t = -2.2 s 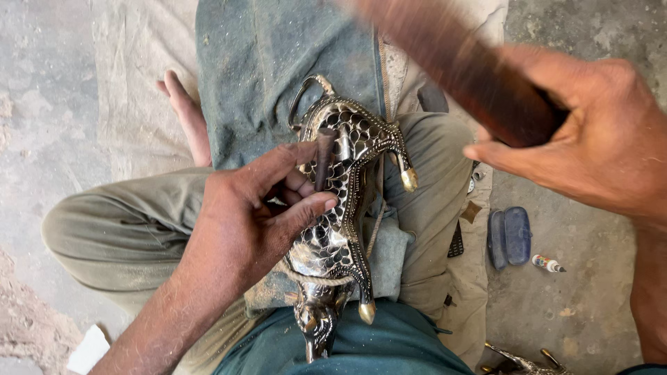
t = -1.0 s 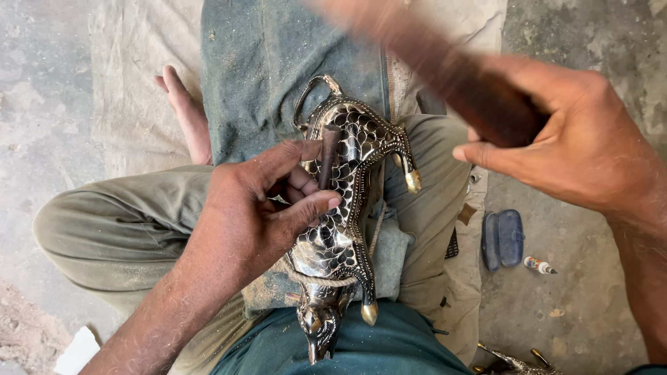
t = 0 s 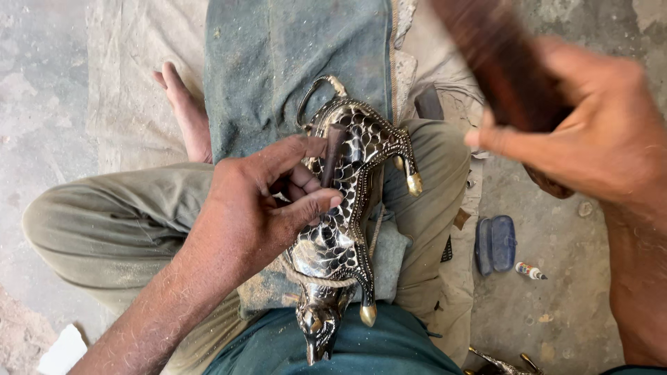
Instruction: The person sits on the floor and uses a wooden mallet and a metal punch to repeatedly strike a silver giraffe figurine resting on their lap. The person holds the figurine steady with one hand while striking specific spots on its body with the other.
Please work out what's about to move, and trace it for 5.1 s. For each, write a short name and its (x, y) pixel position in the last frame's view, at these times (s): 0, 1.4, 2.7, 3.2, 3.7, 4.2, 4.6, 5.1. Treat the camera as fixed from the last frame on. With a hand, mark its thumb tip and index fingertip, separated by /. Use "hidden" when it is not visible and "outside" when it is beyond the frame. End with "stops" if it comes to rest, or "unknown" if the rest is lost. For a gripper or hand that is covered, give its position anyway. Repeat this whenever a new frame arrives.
wooden mallet stick: (495, 57) (568, 57) (481, 54) (446, 117) (507, 46) (517, 33) (504, 36) (558, 37)
right hand: (480, 145)/(484, 98) (491, 94)/(520, 62) (509, 131)/(499, 76) (503, 171)/(464, 106) (481, 118)/(493, 76) (498, 132)/(488, 84) (518, 132)/(520, 34) (524, 145)/(495, 86)

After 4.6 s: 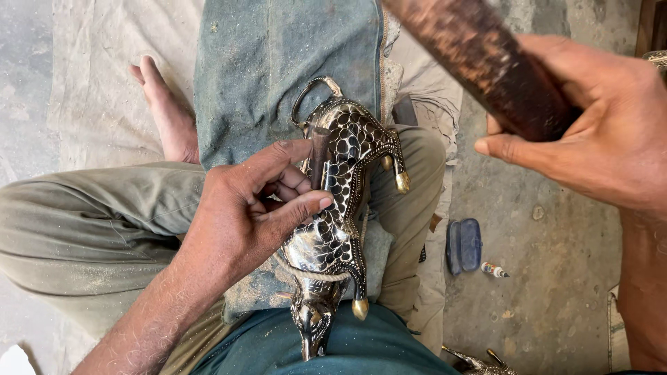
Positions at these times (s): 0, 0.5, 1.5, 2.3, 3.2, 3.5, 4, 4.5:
wooden mallet stick: (479, 52) (522, 56) (456, 122) (475, 104) (451, 133) (502, 68) (573, 59) (573, 59)
metal punch: (318, 160) (323, 163) (329, 163) (332, 165) stops
left hand: (327, 205)/(322, 144) (330, 207)/(324, 151) (331, 209)/(330, 152) (335, 208)/(334, 156) (340, 210)/(341, 155) (338, 209)/(337, 155) (339, 207)/(339, 155) (337, 205)/(342, 145)
right hand: (491, 138)/(493, 51) (494, 151)/(470, 97) (514, 160)/(487, 106) (504, 167)/(477, 116) (500, 166)/(481, 120) (494, 142)/(507, 78) (509, 147)/(520, 118) (519, 160)/(499, 112)

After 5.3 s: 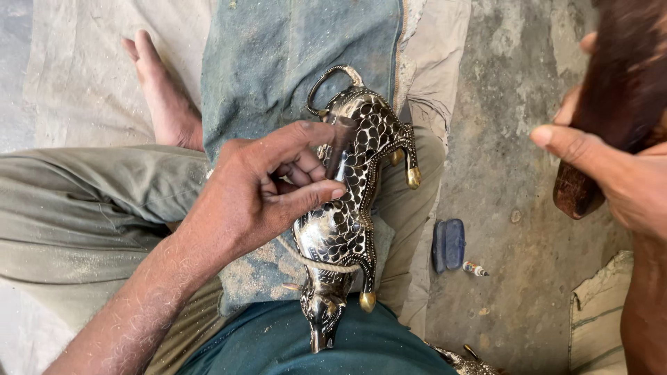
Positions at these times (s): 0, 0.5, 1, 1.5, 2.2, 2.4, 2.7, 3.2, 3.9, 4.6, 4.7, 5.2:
wooden mallet stick: (625, 73) (522, 85) (584, 98) (493, 77) (542, 76) (547, 81) (433, 110) (512, 270) (513, 216) (509, 39) (464, 43) (410, 36)
metal punch: (338, 150) (327, 152) (309, 150) (307, 142) (315, 147) (316, 147) (318, 148) (84, 203) (271, 139) (332, 118) (330, 113) (329, 113)
left hand: (336, 193)/(344, 133) (329, 197)/(332, 139) (318, 195)/(301, 169) (321, 190)/(309, 151) (321, 194)/(313, 142) (321, 195)/(315, 137) (327, 185)/(327, 135) (99, 216)/(80, 197) (280, 174)/(268, 140) (339, 158)/(322, 103) (340, 155)/(323, 100) (341, 152)/(325, 102)
right hand: (537, 135)/(568, 66) (507, 153)/(508, 92) (530, 128)/(550, 111) (467, 137)/(482, 51) (494, 125)/(509, 97) (494, 127)/(504, 108) (488, 152)/(475, 117) (375, 251)/(410, 237) (392, 227)/(415, 214) (526, 115)/(545, 48) (528, 90)/(533, 18) (488, 60)/(469, 8)

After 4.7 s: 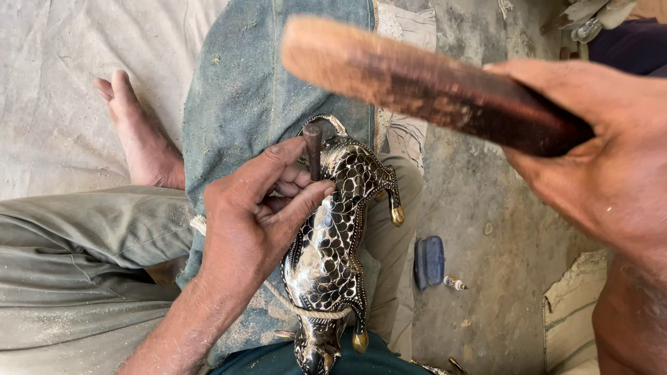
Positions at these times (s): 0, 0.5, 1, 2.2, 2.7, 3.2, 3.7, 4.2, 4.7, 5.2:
wooden mallet stick: (438, 92) (389, 86) (452, 46) (391, 70) (554, 54) (470, 77) (451, 81) (446, 107) (461, 91) (474, 108)
metal punch: (314, 153) (313, 153) (311, 151) (309, 151) (300, 137) (305, 137) (312, 138) (320, 140) (324, 142) (327, 143)
left hand: (326, 193)/(307, 141) (327, 190)/(309, 143) (324, 189)/(307, 144) (325, 190)/(308, 143) (321, 179)/(301, 129) (326, 174)/(305, 122) (326, 174)/(308, 122) (328, 178)/(317, 129) (331, 179)/(322, 126) (331, 179)/(325, 127)
right hand: (498, 135)/(499, 74) (462, 109)/(441, 63) (449, 104)/(441, 47) (458, 131)/(417, 74) (500, 120)/(506, 74) (516, 130)/(509, 63) (531, 116)/(512, 61) (501, 137)/(476, 84) (524, 139)/(509, 82) (579, 115)/(540, 118)

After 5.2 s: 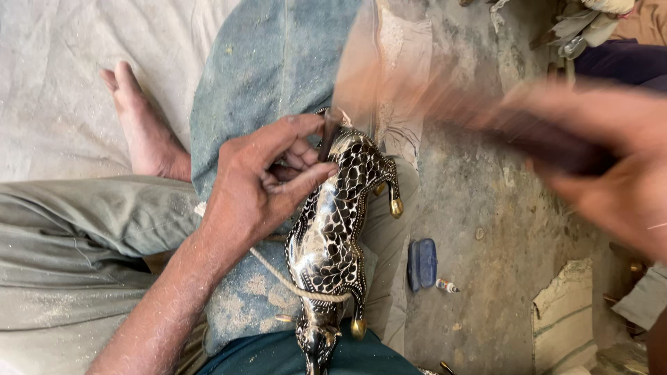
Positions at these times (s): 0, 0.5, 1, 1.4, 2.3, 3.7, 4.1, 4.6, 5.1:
wooden mallet stick: (469, 109) (522, 63) (428, 70) (402, 59) (393, 46) (464, 83) (511, 71) (455, 104) (564, 75)
metal punch: (328, 138) (297, 147) (298, 149) (305, 153) (305, 150) (304, 144) (321, 149) (327, 149) (332, 149)
left hand: (331, 173)/(327, 122) (312, 185)/(302, 151) (319, 186)/(302, 143) (324, 189)/(307, 147) (321, 189)/(308, 147) (320, 183)/(304, 151) (329, 186)/(316, 135) (330, 189)/(322, 138) (330, 188)/(326, 141)
right hand: (567, 117)/(531, 121) (516, 145)/(525, 94) (494, 110)/(465, 53) (476, 86)/(436, 60) (477, 104)/(441, 53) (505, 145)/(499, 90) (505, 134)/(493, 76) (500, 133)/(484, 111) (505, 128)/(517, 108)

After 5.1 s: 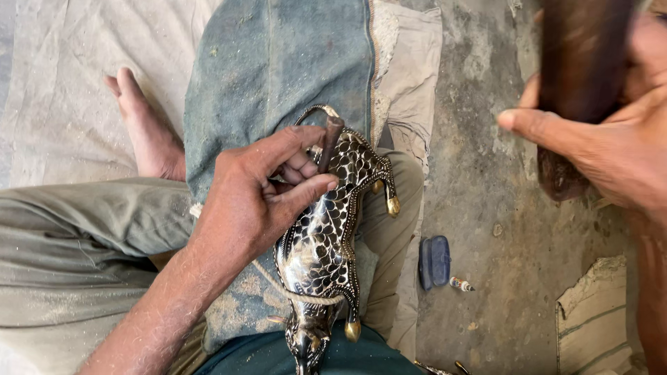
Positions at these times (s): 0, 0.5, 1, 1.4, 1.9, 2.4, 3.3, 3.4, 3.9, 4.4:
wooden mallet stick: (582, 57) (522, 71) (430, 175) (399, 197) (394, 196) (488, 212) (454, 251) (463, 248) (422, 266) (499, 251)
metal punch: (329, 146) (329, 143) (141, 186) (95, 226) (289, 198) (337, 214) (361, 242) (363, 244) (367, 242) (373, 239)
left hand: (329, 186)/(324, 138) (332, 184)/(327, 134) (160, 212)/(141, 179) (116, 244)/(94, 226) (301, 240)/(286, 215) (320, 249)/(341, 201) (342, 267)/(377, 236) (339, 270)/(375, 237) (345, 268)/(375, 235) (359, 271)/(398, 235)
right hand: (516, 118)/(530, 96) (511, 153)/(514, 92) (409, 208)/(419, 192) (375, 221)/(386, 208) (369, 224)/(378, 200) (428, 265)/(454, 216) (427, 295)/(442, 275) (426, 302)/(435, 285) (416, 302)/(430, 279) (439, 286)/(450, 268)

